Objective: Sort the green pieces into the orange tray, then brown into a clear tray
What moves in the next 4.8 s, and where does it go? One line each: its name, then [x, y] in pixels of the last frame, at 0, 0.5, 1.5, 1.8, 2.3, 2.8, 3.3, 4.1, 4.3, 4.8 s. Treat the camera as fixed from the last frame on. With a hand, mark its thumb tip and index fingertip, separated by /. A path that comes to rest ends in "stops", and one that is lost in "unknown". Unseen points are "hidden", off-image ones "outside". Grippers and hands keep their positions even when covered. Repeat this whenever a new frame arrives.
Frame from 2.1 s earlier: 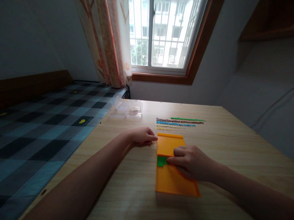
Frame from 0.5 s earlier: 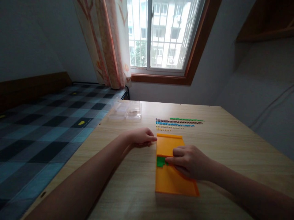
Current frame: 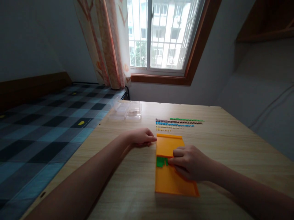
small green piece: hidden hidden hidden hidden hidden [170, 118] [169, 115] [174, 174] [175, 175] [173, 178]
right hand: [175, 166]/[173, 168] [173, 165]/[172, 167] [187, 126]/[183, 122] [181, 123]/[177, 120] [171, 118]/[170, 118] [171, 118]/[170, 117] [171, 114]/[170, 115] [178, 174]/[177, 177] [179, 175]/[179, 181] [180, 175]/[173, 179]

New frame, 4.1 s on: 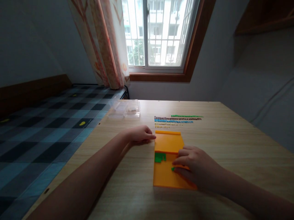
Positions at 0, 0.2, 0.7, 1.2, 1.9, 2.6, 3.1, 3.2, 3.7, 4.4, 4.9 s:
small green piece: [173, 169] [173, 170] [172, 173] [165, 165] [163, 161] [163, 160] [163, 161] [163, 160] [162, 162] [161, 165] [161, 165]
right hand: [176, 168]/[175, 172] [177, 169]/[178, 176] [178, 170]/[172, 174] [176, 171]/[165, 169] [174, 170]/[163, 167] [176, 166]/[165, 166] [175, 166]/[164, 166] [175, 165]/[164, 166] [176, 162]/[166, 162] [174, 165]/[163, 165] [174, 164]/[162, 163]

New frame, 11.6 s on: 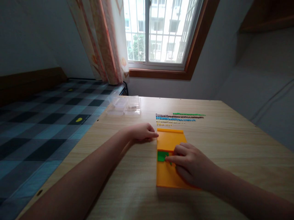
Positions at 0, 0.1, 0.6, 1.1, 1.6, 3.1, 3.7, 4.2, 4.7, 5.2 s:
right hand: [177, 163]/[165, 162] [177, 163]/[166, 163] [178, 160]/[168, 161] [179, 164]/[166, 163] [177, 165]/[165, 164] [177, 163]/[166, 163] [178, 160]/[169, 161] [182, 160]/[178, 166] [185, 165]/[182, 171] [183, 163]/[175, 167]

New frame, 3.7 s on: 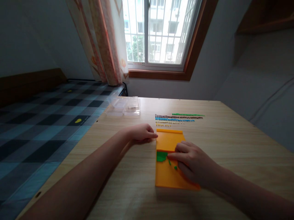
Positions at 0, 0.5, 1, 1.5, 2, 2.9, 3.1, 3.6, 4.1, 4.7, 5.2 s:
small round green piece: [175, 168] [175, 168] [175, 168] [174, 164] [168, 159] [167, 156] stops
right hand: [178, 161]/[168, 161] [182, 161]/[178, 166] [184, 166]/[181, 172] [182, 163]/[175, 168] [178, 162]/[169, 164] [178, 159]/[169, 160] [186, 151]/[176, 152] [197, 127]/[191, 127] [190, 133]/[184, 135] [194, 135]/[190, 136] [191, 148]/[185, 149]

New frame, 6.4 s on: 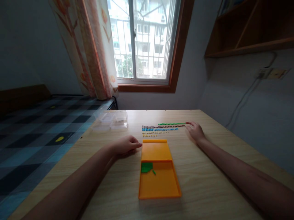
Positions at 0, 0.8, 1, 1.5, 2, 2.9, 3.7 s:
right hand: [187, 125]/[186, 123] [176, 122]/[176, 122] [179, 120]/[178, 120] [177, 122]/[177, 122] [177, 123]/[177, 123] [177, 123]/[177, 122] [159, 167]/[157, 171]

